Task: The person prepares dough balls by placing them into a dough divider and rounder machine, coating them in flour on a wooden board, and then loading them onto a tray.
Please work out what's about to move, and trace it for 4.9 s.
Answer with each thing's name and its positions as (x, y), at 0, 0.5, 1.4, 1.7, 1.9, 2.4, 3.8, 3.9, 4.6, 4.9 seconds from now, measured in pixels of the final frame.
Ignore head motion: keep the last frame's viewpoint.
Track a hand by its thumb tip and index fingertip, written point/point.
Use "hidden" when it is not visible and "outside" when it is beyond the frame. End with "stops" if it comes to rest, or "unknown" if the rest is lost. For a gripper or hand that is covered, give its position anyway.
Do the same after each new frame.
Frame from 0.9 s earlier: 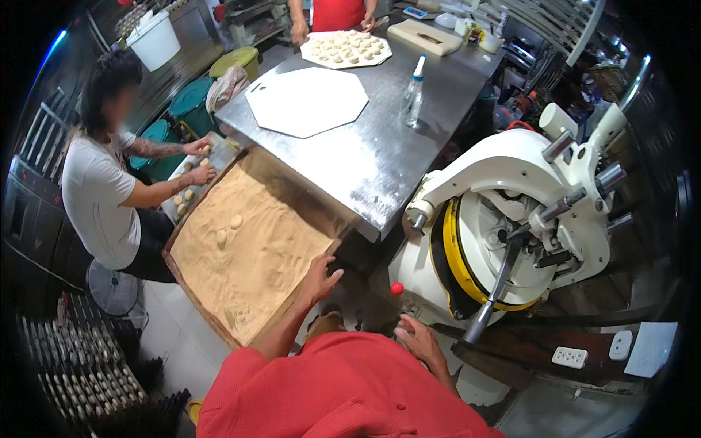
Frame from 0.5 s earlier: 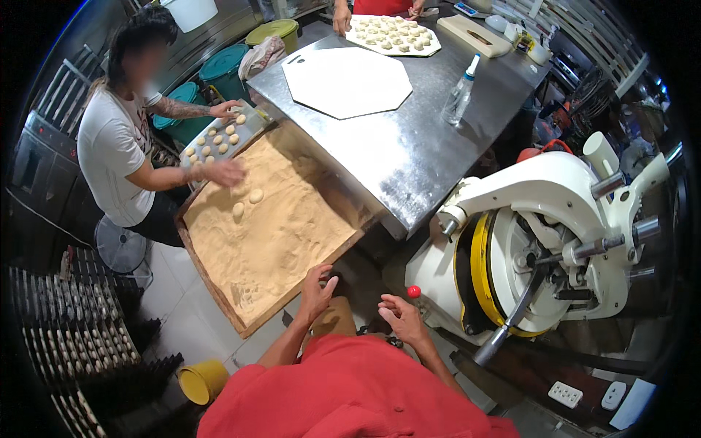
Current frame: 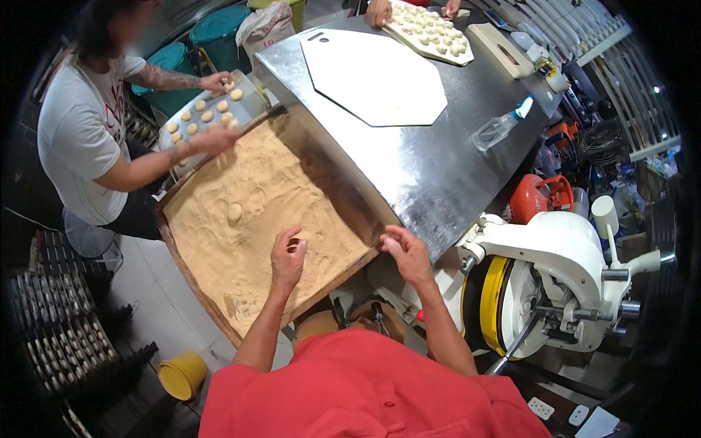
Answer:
white octagonal molding plate with dough balls: (429, 33) (429, 33) (429, 33) (429, 33) (487, 92) (485, 86) (369, 136) (371, 136) (399, 318) (420, 365)
left hand: (304, 243)/(300, 230) (302, 255)/(296, 246) (345, 184)/(343, 170) (397, 145)/(394, 128) (398, 144)/(394, 126) (393, 138)/(391, 123) (317, 161)/(320, 158) (323, 170)/(324, 168) (309, 292)/(324, 282) (342, 334)/(359, 327)
right hand: (387, 240)/(386, 229) (397, 154)/(393, 151) (483, 120)/(497, 128) (443, 67)/(450, 63) (440, 58)/(450, 57) (434, 56)/(450, 54) (410, 228)/(407, 231) (419, 221)/(411, 223) (437, 372)/(426, 377) (432, 418)/(426, 413)

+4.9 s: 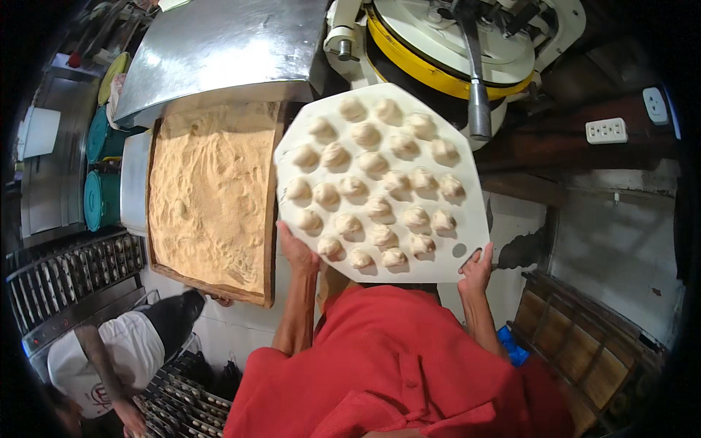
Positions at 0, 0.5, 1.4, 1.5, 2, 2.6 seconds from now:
white octagonal molding plate with dough balls: (378, 183) (440, 133) (433, 90) (433, 90) (436, 94) (435, 100)
left hand: (279, 219)/(297, 200) (368, 114)/(380, 117) (375, 62)/(373, 75) (377, 61)/(376, 74) (379, 62)/(372, 73) (370, 68)/(370, 77)
right hand: (486, 242)/(477, 241) (499, 227)/(485, 229) (468, 143)/(447, 141) (469, 140)/(449, 138) (466, 138)/(443, 140) (466, 140)/(446, 145)

